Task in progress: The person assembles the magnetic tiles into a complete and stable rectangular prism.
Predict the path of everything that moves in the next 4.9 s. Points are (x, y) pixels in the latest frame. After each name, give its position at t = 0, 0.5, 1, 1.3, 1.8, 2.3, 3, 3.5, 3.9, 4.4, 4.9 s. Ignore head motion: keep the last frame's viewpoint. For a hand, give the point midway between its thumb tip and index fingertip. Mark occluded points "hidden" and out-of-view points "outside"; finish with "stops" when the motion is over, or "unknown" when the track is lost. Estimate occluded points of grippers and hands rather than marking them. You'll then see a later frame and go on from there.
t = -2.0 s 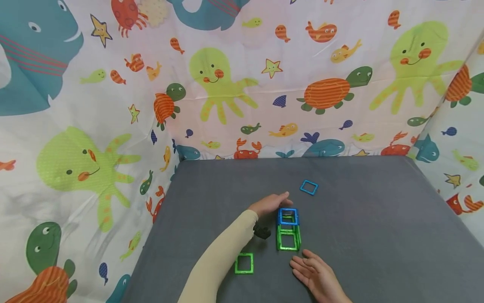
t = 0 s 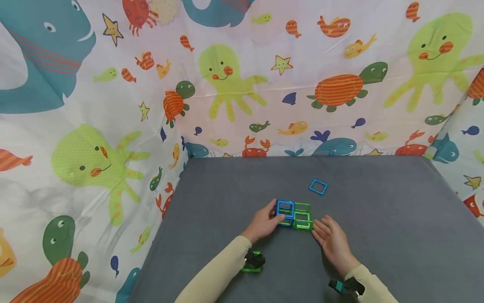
right hand: (326, 216) (323, 214) (321, 213) (320, 213) (319, 214) (317, 215) (310, 215) stops

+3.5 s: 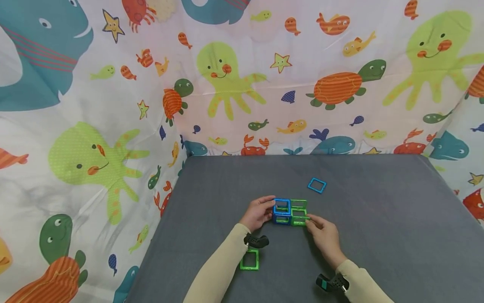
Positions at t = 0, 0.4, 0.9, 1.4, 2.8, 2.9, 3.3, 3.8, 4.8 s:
green square magnetic tile: (250, 259) (250, 259) (250, 259) (250, 259) (250, 259) (250, 259) (250, 259) (250, 260) (265, 263)
right hand: (307, 216) (306, 218) (308, 217) (307, 216) (312, 227) (309, 231) (281, 253) (257, 269) (268, 268)

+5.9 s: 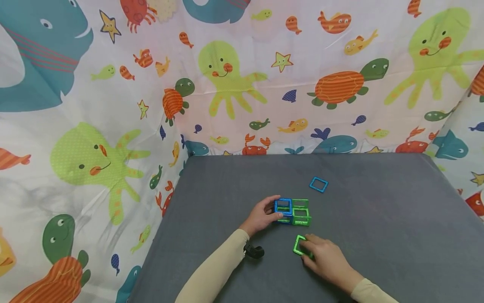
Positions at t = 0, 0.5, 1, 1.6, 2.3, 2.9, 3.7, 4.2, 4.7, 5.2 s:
green square magnetic tile: (304, 247) (316, 237) (324, 223) (325, 215) (316, 211) (311, 211) stops
right hand: (302, 248) (314, 238) (322, 218) (322, 205) (316, 202) (310, 203) stops

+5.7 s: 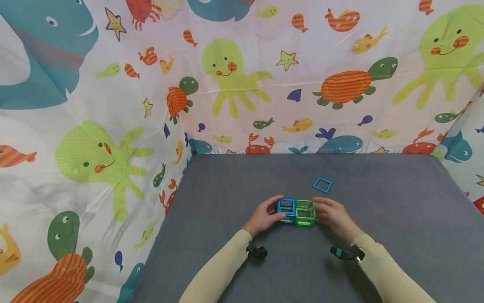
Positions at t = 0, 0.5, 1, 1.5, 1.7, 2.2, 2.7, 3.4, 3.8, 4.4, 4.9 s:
blue square magnetic tile: (322, 185) (322, 185) (321, 184) (320, 182) (322, 184) (325, 194) (326, 206) (326, 203) (315, 198) (300, 203) (297, 205)
right hand: (314, 200) (323, 188) (318, 185) (316, 187) (317, 189) (320, 200) (323, 209) (327, 206) (316, 204) (302, 208) (302, 210)

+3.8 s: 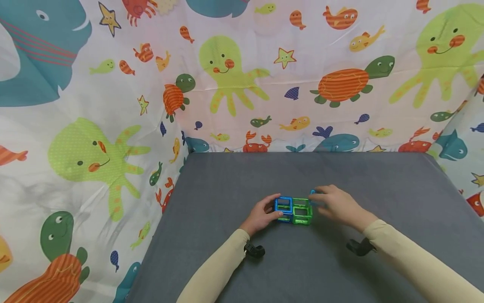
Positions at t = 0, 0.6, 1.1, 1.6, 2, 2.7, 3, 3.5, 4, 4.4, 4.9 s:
blue square magnetic tile: (312, 197) (297, 201) (295, 204) stops
left hand: (283, 202) (282, 202) (282, 202) (282, 202) (282, 203) (283, 202) (283, 203) (284, 203) (293, 209) stops
right hand: (314, 202) (299, 207) (299, 208) (298, 210) (298, 209) (295, 209) (295, 209) (295, 207) (298, 209) stops

